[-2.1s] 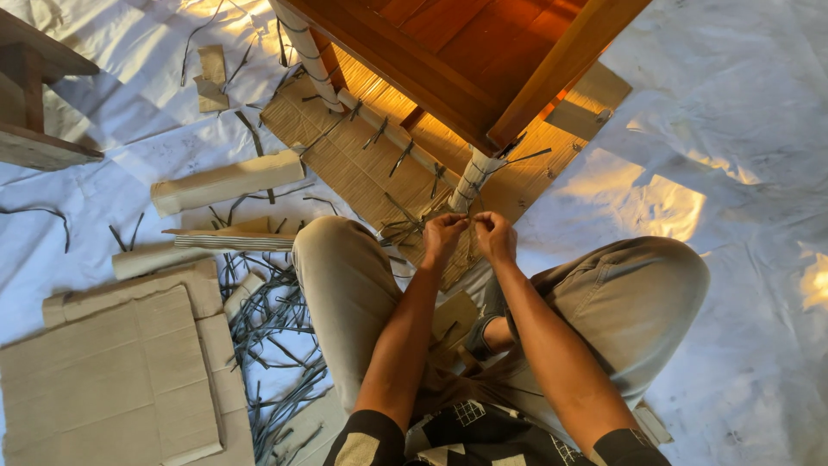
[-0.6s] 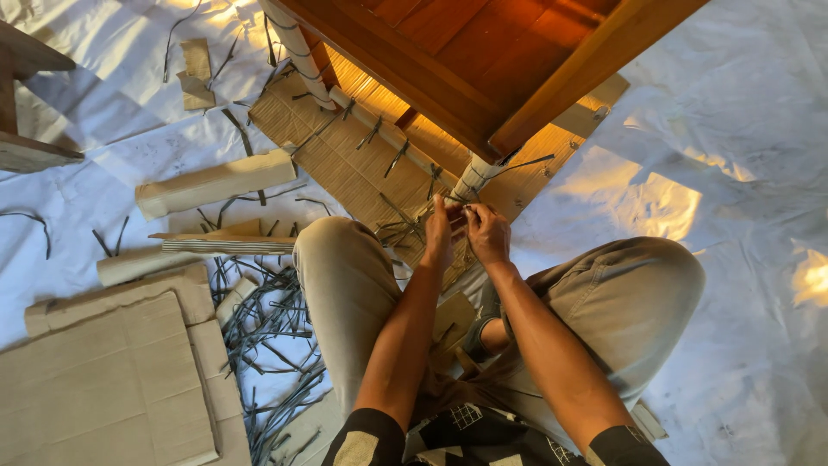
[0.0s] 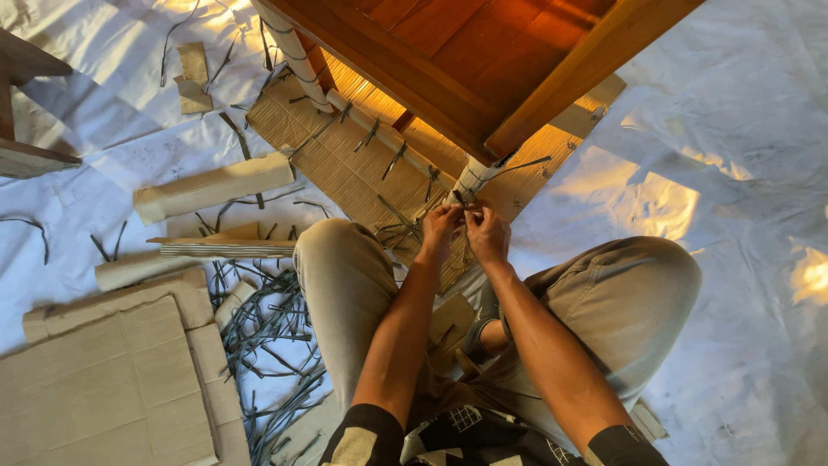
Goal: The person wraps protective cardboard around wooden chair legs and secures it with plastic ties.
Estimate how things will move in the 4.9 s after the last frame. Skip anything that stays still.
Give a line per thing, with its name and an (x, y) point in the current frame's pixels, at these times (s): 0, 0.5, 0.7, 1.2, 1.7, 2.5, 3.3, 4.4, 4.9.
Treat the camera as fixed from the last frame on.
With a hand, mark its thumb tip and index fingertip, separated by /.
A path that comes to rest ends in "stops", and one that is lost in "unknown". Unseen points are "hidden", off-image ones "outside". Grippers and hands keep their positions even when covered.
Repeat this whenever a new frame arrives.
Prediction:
dark plastic tie: (461, 206) (461, 208) (462, 209) (461, 208) (466, 206) (464, 214) (429, 228) (447, 261) (469, 269)
left hand: (461, 205)/(460, 207) (460, 208)/(461, 209) (461, 215)/(460, 209) (461, 213)/(459, 207) (462, 207)/(459, 205) (464, 210)/(462, 205) (431, 232)/(431, 226) (441, 279)/(436, 272) (465, 286)/(468, 284)
right hand: (464, 211)/(469, 212) (468, 213)/(465, 208) (468, 214)/(464, 209) (467, 214)/(465, 211) (471, 208)/(482, 206) (463, 218)/(470, 218) (481, 220)/(477, 206) (455, 262)/(453, 258) (474, 243)/(475, 241)

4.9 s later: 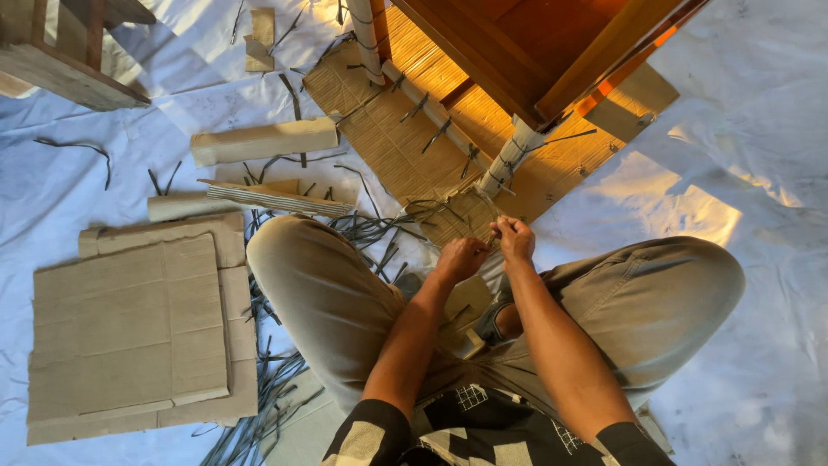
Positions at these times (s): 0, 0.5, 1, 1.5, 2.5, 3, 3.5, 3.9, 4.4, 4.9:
dark plastic tie: (490, 242) (487, 242) (489, 230) (483, 192) (472, 171) (462, 183) (482, 190) (490, 200) (489, 211) (492, 218)
left hand: (485, 255)/(487, 254) (482, 250)/(484, 248) (483, 240)/(484, 237) (456, 199)/(458, 195) (468, 192)/(467, 170) (460, 192)/(464, 183) (474, 195)/(474, 193) (482, 197)/(483, 198) (484, 207)/(486, 207) (485, 206)/(484, 206)
right hand: (499, 219)/(500, 218) (496, 222)/(498, 221) (499, 208)/(499, 211) (523, 200)/(515, 206) (486, 171)/(482, 155) (504, 178)/(492, 171) (515, 188)/(526, 184) (512, 204)/(508, 204) (492, 207)/(498, 211) (499, 218)/(501, 218)

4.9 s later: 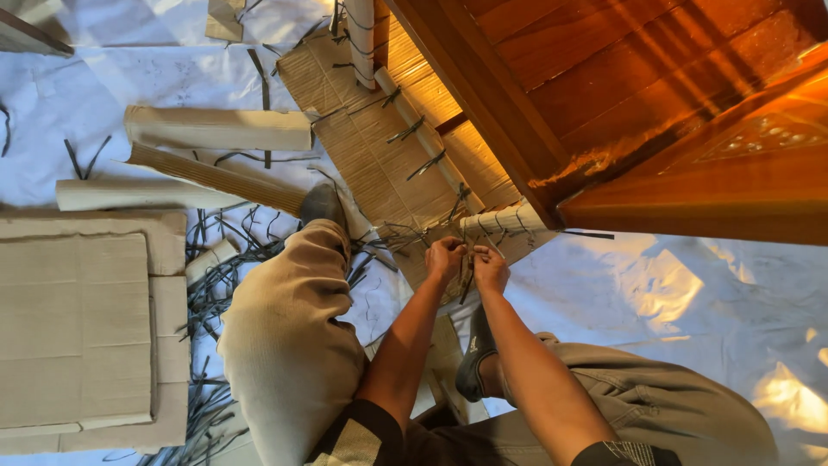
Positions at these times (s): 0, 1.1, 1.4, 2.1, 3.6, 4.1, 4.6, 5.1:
left hand: (465, 246)/(463, 244) (466, 252)/(464, 249) (460, 254)/(461, 247) (466, 241)/(463, 238) (450, 240)/(452, 242) (453, 239)/(451, 238) (477, 261)/(476, 259) (477, 263)/(476, 262)
right hand: (474, 254)/(476, 252) (466, 243)/(472, 238) (468, 248)/(470, 242) (472, 253)/(469, 249) (496, 243)/(500, 246) (509, 250)/(508, 251) (476, 271)/(475, 268) (478, 248)/(483, 247)

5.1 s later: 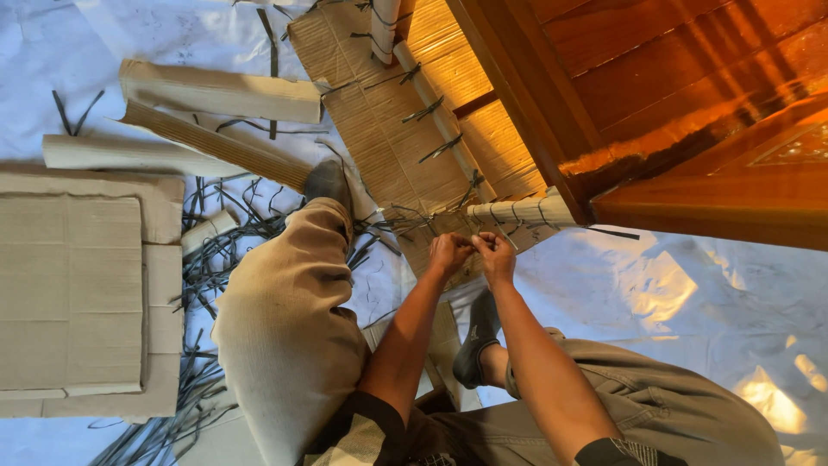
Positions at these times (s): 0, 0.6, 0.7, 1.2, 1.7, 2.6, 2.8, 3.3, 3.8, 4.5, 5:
varnished wooden chair: (631, 106) (631, 106) (631, 106) (631, 106) (631, 106) (631, 106) (631, 106) (631, 106) (631, 106) (793, 41) (745, 33)
dark plastic tie: (472, 245) (471, 234) (469, 234) (471, 223) (471, 224) (467, 225) (467, 225) (469, 219) (497, 214) hidden hidden
left hand: (473, 249)/(472, 247) (467, 243)/(471, 238) (467, 240)/(471, 234) (470, 225)/(469, 227) (470, 228)/(471, 232) (460, 233)/(463, 230) (460, 232)/(463, 229) (455, 229)/(457, 222) (459, 161)/(462, 150) outside (770, 299)/(802, 229)
right hand: (474, 234)/(479, 233) (480, 237)/(474, 229) (478, 236)/(474, 230) (474, 235)/(473, 232) (475, 232)/(477, 233) (475, 233)/(489, 232) (474, 232)/(488, 227) (484, 229)/(474, 236) (577, 205)/(568, 210) outside outside

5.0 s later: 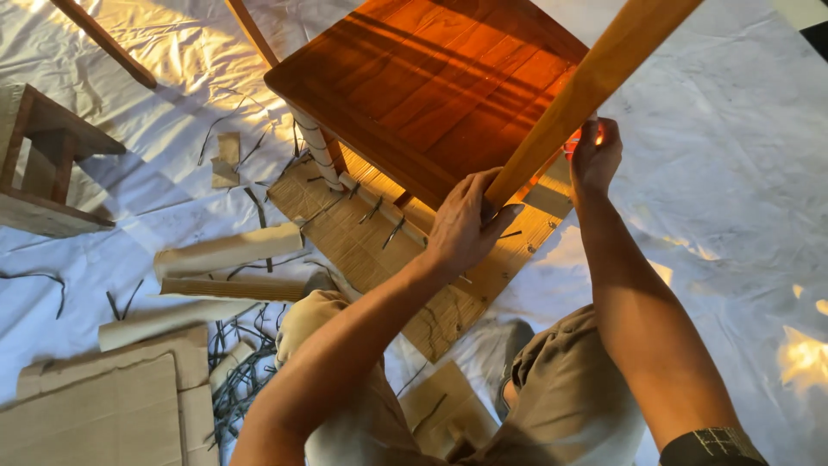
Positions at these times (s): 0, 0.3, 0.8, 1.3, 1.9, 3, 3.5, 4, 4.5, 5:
varnished wooden chair: (459, 104) (450, 102) (449, 105) (452, 103) (438, 87) (440, 94) (466, 100) (460, 109) (444, 109) (441, 108)
large brown cardboard mat: (411, 239) (411, 239) (411, 239) (411, 239) (411, 239) (411, 239) (435, 218) (433, 222) (426, 226) (425, 226)
left hand: (521, 215)/(505, 172) (526, 200)/(506, 171) (516, 200)/(496, 176) (508, 196)/(484, 184) (434, 167)/(419, 173) (403, 165)/(390, 177) (368, 147)/(367, 153) (335, 128)/(336, 124) (367, 156)/(322, 157) (383, 172)/(350, 156)
right hand: (595, 114)/(585, 125) (587, 124)/(580, 134) (573, 114)/(571, 124) (563, 114)/(566, 115) (539, 110)/(541, 117) (591, 104)/(550, 103) (603, 149)/(584, 143) (577, 194)/(568, 181) (562, 212)/(551, 197) (556, 211)/(544, 196)

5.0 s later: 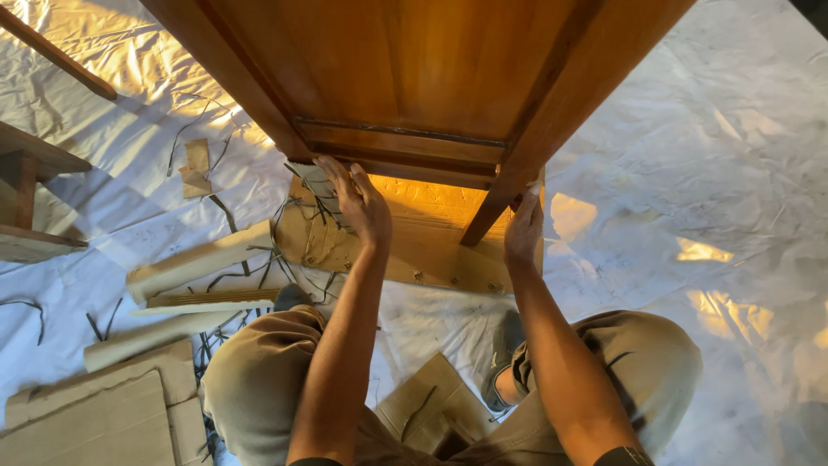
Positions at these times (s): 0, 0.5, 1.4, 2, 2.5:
varnished wooden chair: (411, 93) (387, 103) (427, 119) (456, 124) (457, 125)
large brown cardboard mat: (411, 217) (413, 210) (449, 225) (445, 235) (445, 235)
left hand: (353, 165)/(318, 152) (305, 132)/(272, 126) (328, 120)/(300, 106) (361, 189)/(360, 173) (376, 293)/(378, 292)
right hand: (537, 188)/(524, 173) (469, 207)/(452, 207) (427, 251)/(425, 244) (431, 254)/(428, 249) (408, 297)/(411, 292)

